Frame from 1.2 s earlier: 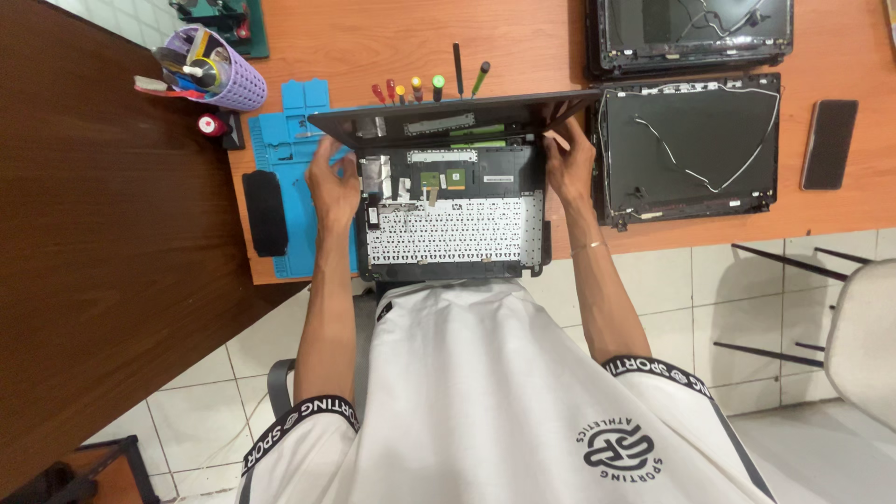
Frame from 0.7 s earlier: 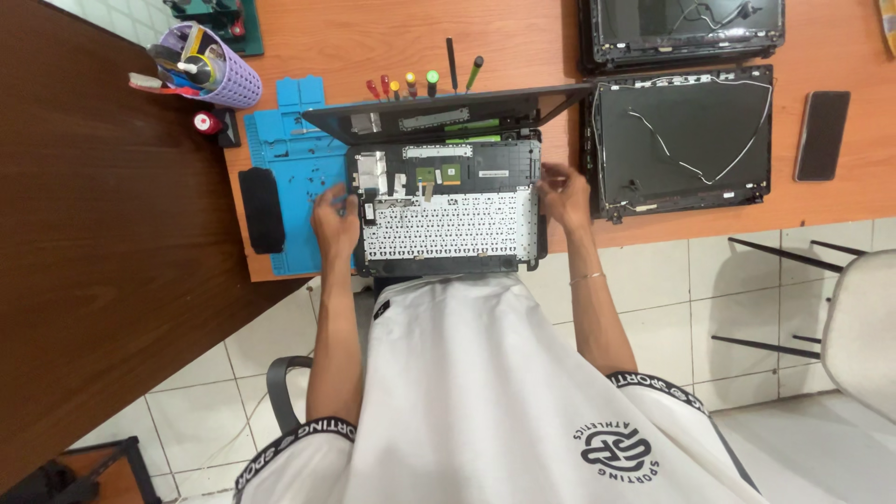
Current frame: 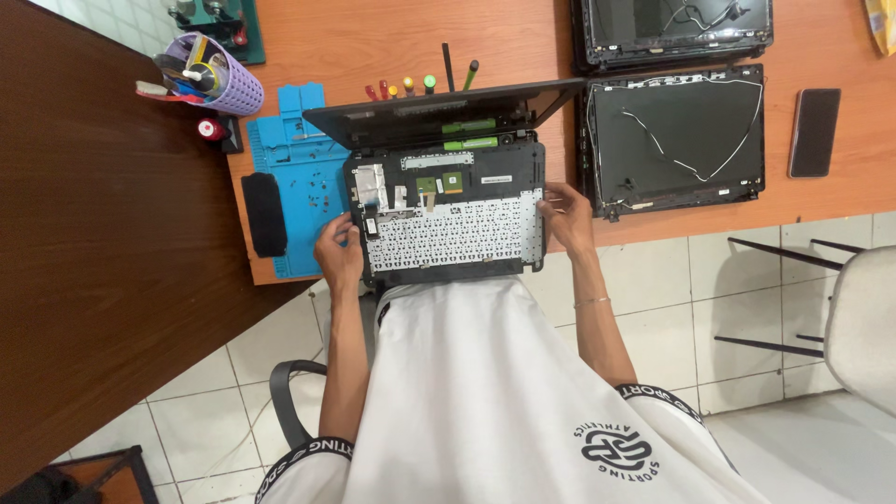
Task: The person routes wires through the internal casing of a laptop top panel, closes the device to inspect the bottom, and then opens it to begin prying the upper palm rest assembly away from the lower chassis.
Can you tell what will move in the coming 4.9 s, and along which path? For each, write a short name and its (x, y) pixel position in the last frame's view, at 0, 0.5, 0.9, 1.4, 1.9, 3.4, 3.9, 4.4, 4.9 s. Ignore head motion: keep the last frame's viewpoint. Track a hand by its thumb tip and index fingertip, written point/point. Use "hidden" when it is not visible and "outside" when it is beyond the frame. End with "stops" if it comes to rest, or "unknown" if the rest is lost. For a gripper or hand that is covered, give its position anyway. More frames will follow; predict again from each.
palm rest keyboard assembly: (448, 213) (441, 227) (426, 216) outside outside outside outside stops
left hand: (352, 229)/(348, 214) (321, 240)/(317, 223) (268, 229)/(261, 211) outside outside outside (305, 3)/outside (303, 3)/outside (304, 9)/outside
right hand: (539, 204)/(543, 184) (557, 208)/(560, 179) (578, 193)/(587, 156) outside outside outside outside outside outside

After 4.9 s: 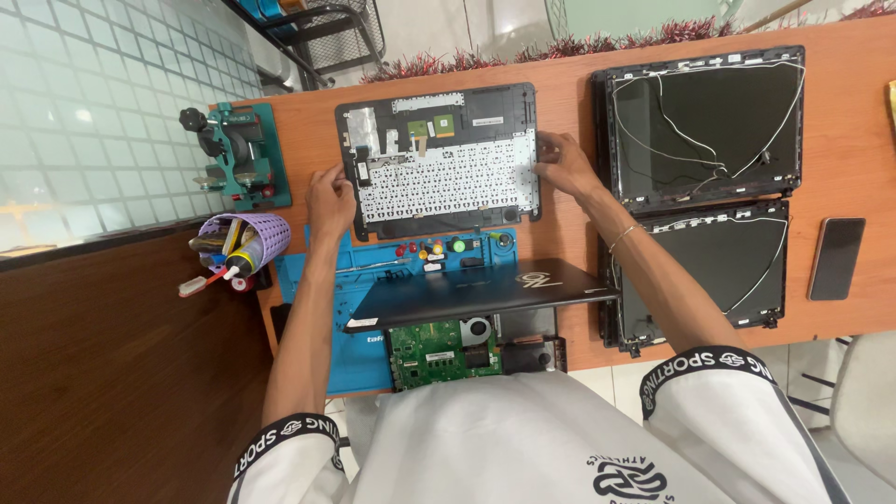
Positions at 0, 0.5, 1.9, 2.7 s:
palm rest keyboard assembly: (440, 161) (440, 161) (457, 184) (457, 184)
left hand: (344, 182)/(342, 164) (348, 183)/(345, 166) (398, 350)/(385, 330) (405, 334)/(396, 319)
right hand: (534, 170)/(537, 134) (536, 172)/(539, 137) (580, 309)/(590, 288) (569, 310)/(571, 290)

